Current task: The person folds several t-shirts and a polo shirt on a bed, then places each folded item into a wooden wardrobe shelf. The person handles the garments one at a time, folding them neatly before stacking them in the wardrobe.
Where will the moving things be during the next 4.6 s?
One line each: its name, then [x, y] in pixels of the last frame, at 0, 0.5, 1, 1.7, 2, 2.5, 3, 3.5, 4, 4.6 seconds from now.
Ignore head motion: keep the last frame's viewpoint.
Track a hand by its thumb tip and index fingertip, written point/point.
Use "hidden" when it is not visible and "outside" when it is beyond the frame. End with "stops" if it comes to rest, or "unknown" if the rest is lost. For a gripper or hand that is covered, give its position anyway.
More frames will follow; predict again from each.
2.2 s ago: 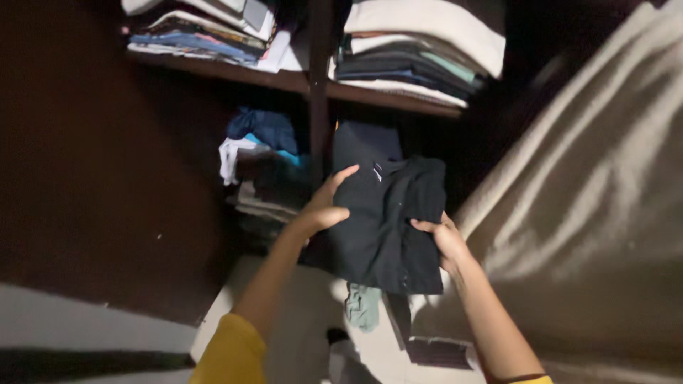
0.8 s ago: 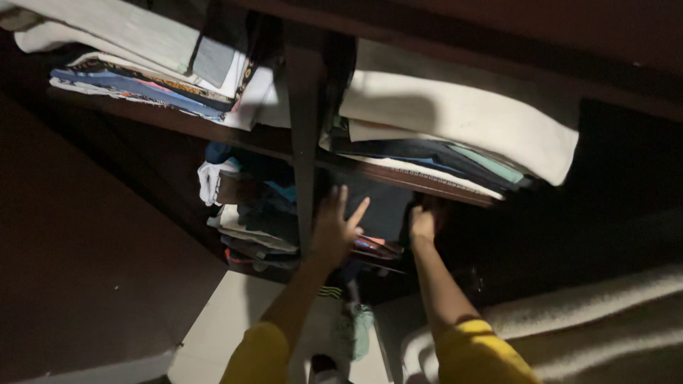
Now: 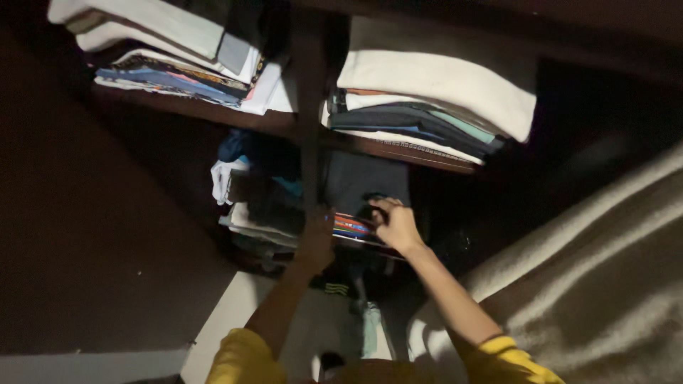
folded black polo shirt: [366, 186] [370, 220] [370, 220] [370, 220] [370, 220] [362, 167] [359, 185] [371, 190] [371, 190] hidden
left hand: [329, 247]/[332, 212] [345, 226]/[355, 199] [352, 185]/[356, 126] [321, 206]/[326, 165] [302, 242]/[304, 227] [279, 275]/[285, 256] [289, 277]/[294, 263] [275, 347]/[276, 324] outside outside
right hand: [376, 214]/[370, 199] [435, 108]/[445, 66] [433, 111]/[442, 84] [426, 188]/[412, 173] [368, 231]/[362, 199] [387, 160]/[386, 157] [356, 226]/[346, 188] [332, 228]/[329, 192] [318, 362]/[303, 349] outside

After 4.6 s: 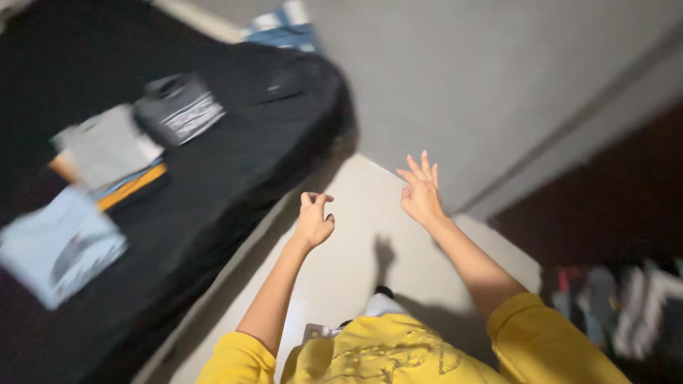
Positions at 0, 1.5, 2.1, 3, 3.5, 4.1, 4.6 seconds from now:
light blue dolphin t-shirt: [61, 246] [61, 246] [61, 246] [61, 246] [42, 202] [74, 174] [63, 114]
left hand: [330, 217]/[330, 199] [179, 202]/[171, 195] [149, 216]/[144, 211] [87, 273]/[81, 289] [39, 219]/[32, 214] [21, 185]/[13, 176] outside/[27, 114]
right hand: [408, 189]/[398, 173] [229, 132]/[216, 126] [183, 142]/[170, 138] [162, 172]/[152, 172] [102, 168]/[116, 193] [86, 144]/[91, 154] [83, 83]/[90, 98]

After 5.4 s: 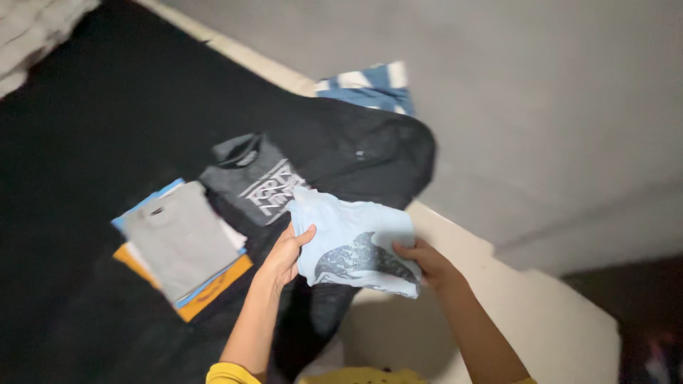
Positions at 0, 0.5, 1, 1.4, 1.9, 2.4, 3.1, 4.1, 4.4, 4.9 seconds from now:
light blue dolphin t-shirt: [355, 243] [590, 342] outside outside outside outside outside outside outside outside
left hand: [315, 228]/[316, 211] [575, 301]/[573, 284] outside outside outside outside outside outside outside outside
right hand: [396, 244]/[386, 239] outside/[633, 366] outside outside outside outside outside outside outside outside

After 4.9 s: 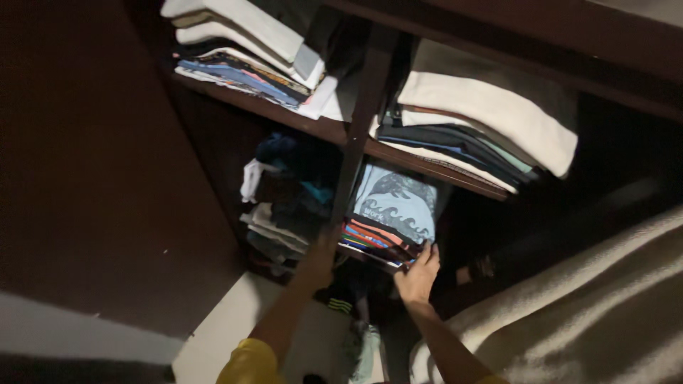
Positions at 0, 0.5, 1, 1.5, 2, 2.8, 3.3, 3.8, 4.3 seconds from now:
left hand: [328, 267]/[335, 225] [262, 306]/[267, 251] outside outside unknown
right hand: [402, 266]/[430, 240] [344, 263]/[347, 237] [249, 356]/[231, 336] outside unknown

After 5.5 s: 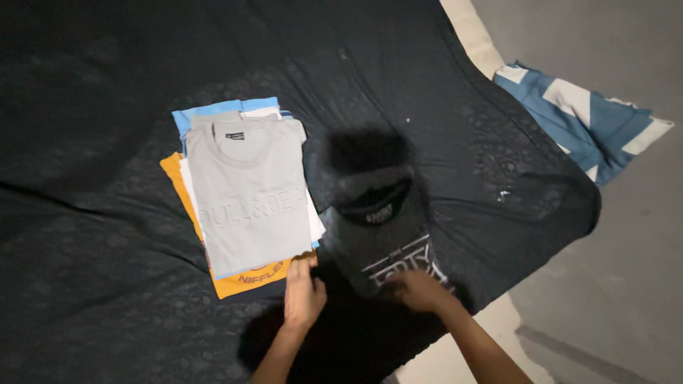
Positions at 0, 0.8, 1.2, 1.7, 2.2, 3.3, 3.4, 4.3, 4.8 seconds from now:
dark gray Forty Ninth t-shirt: [384, 240] [389, 254] [399, 240] [388, 233] [422, 251] outside outside outside outside
left hand: [316, 280]/[314, 263] [347, 243]/[349, 220] [352, 231]/[359, 199] [370, 246]/[345, 244] [405, 255]/[403, 252] outside outside outside outside
right hand: [400, 290]/[387, 276] [408, 210]/[414, 206] [435, 193]/[437, 191] [412, 233]/[427, 224] [447, 257]/[437, 245] outside outside outside outside

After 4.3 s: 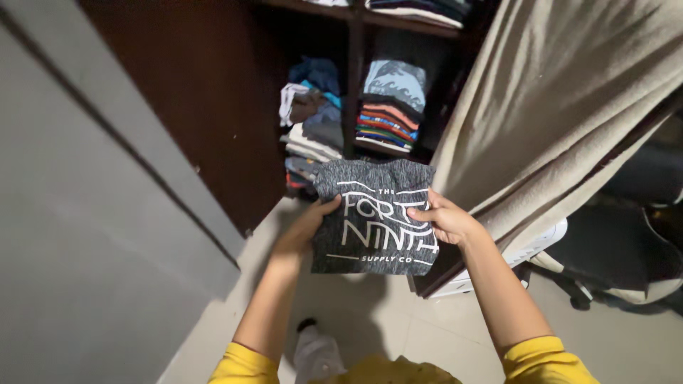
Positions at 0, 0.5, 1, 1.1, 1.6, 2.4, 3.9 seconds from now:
dark gray Forty Ninth t-shirt: [375, 217] [362, 154] [389, 116] [397, 100] [403, 85] [396, 69] [396, 69]
left hand: [341, 196]/[351, 194] [339, 134]/[351, 145] [369, 99]/[379, 109] [378, 88]/[387, 96] [385, 78]/[375, 70] [355, 126]/[358, 109] [376, 142]/[380, 123]
right hand: [409, 212]/[403, 189] [390, 161]/[393, 140] [410, 126]/[412, 110] [416, 109]/[417, 94] [429, 79]/[439, 77] [390, 109]/[389, 79] [399, 101]/[400, 85]

